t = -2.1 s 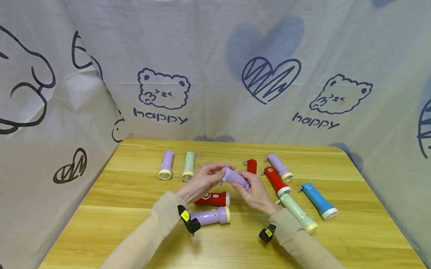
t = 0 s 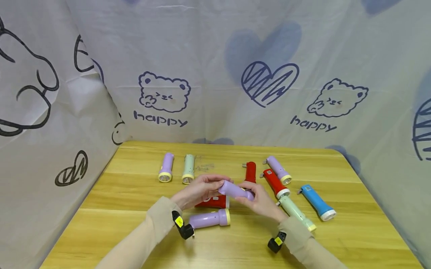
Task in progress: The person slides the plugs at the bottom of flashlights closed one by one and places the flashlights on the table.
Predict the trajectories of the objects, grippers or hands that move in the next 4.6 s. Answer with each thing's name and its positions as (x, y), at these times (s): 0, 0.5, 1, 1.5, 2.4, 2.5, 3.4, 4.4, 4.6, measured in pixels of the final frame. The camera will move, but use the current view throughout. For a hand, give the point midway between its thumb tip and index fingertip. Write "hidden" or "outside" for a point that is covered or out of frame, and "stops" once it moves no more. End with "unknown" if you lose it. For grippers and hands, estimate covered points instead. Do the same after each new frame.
purple flashlight with yellow rim: (236, 191) (237, 191) (236, 191) (237, 195) (234, 193) (234, 192) (226, 163) (216, 168) (216, 168)
left hand: (225, 180) (227, 179) (226, 175) (226, 174) (221, 172) (221, 171) (203, 181) (200, 194) (200, 194)
right hand: (232, 191) (232, 190) (232, 190) (232, 193) (233, 194) (233, 194) (221, 165) (213, 166) (213, 166)

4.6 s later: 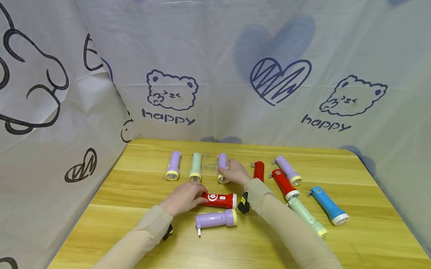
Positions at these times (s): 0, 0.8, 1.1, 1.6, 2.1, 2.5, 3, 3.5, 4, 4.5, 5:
left hand: (207, 194) (207, 195) (207, 196) (206, 198) (208, 189) (218, 177) (227, 175) stops
right hand: (220, 165) (219, 168) (219, 168) (221, 168) (229, 160) (249, 156) (248, 168) (247, 172) (246, 180) (246, 180) (245, 177)

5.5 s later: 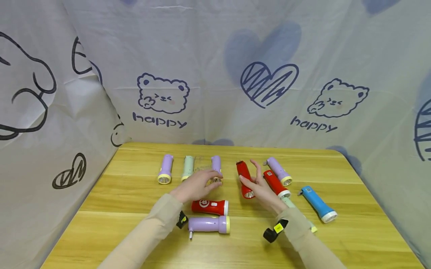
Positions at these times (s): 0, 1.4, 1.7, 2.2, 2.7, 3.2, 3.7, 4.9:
left hand: (221, 178) (229, 163) (230, 165) (230, 166) (230, 166) (231, 169) stops
right hand: (242, 166) (235, 176) (235, 177) (235, 178) (236, 179) (237, 180) (236, 180) (234, 183)

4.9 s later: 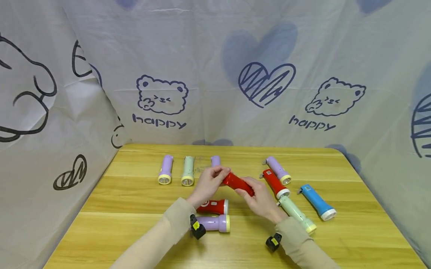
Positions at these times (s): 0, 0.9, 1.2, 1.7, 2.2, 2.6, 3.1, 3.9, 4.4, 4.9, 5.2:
all-red flashlight: (239, 184) (241, 186) (241, 187) (240, 187) (240, 188) (237, 190) (234, 191) (234, 190) (238, 180) (239, 172) (240, 170)
left hand: (229, 169) (230, 174) (230, 175) (231, 173) (229, 173) (225, 170) (223, 169) (217, 166) (214, 168) (211, 172) (212, 174)
right hand: (233, 183) (235, 185) (235, 186) (235, 187) (234, 188) (234, 190) (233, 196) (235, 195) (235, 185) (234, 176) (234, 174)

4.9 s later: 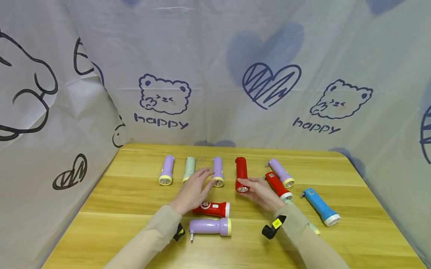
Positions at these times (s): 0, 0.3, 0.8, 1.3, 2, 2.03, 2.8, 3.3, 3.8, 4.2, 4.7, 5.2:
purple flashlight with yellow rim: (281, 173) (281, 173) (281, 173) (281, 173) (281, 173) (281, 173) (281, 173) (281, 173) (281, 173) (281, 173) (279, 166) (296, 170)
left hand: (213, 174) (213, 176) (214, 178) (215, 178) (215, 178) (215, 177) (217, 176) (218, 176) (218, 175) (223, 175) unknown
right hand: (236, 178) (236, 176) (235, 176) (237, 175) (238, 178) (238, 177) (241, 178) (241, 179) (251, 171) (269, 169) (266, 176) (274, 183)

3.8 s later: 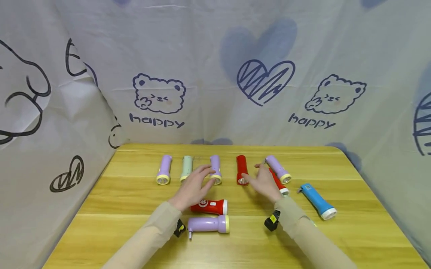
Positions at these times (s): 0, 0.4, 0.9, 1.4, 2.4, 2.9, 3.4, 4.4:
red flashlight with white rim: (277, 182) (277, 182) (277, 182) (275, 183) (280, 175) (268, 164) (253, 168) (235, 181)
purple flashlight with yellow rim: (278, 169) (278, 169) (274, 163) (291, 166) (296, 170) stops
right hand: (247, 168) (266, 166) (262, 172) (270, 180) (275, 176) (263, 167) (248, 167) (231, 179)

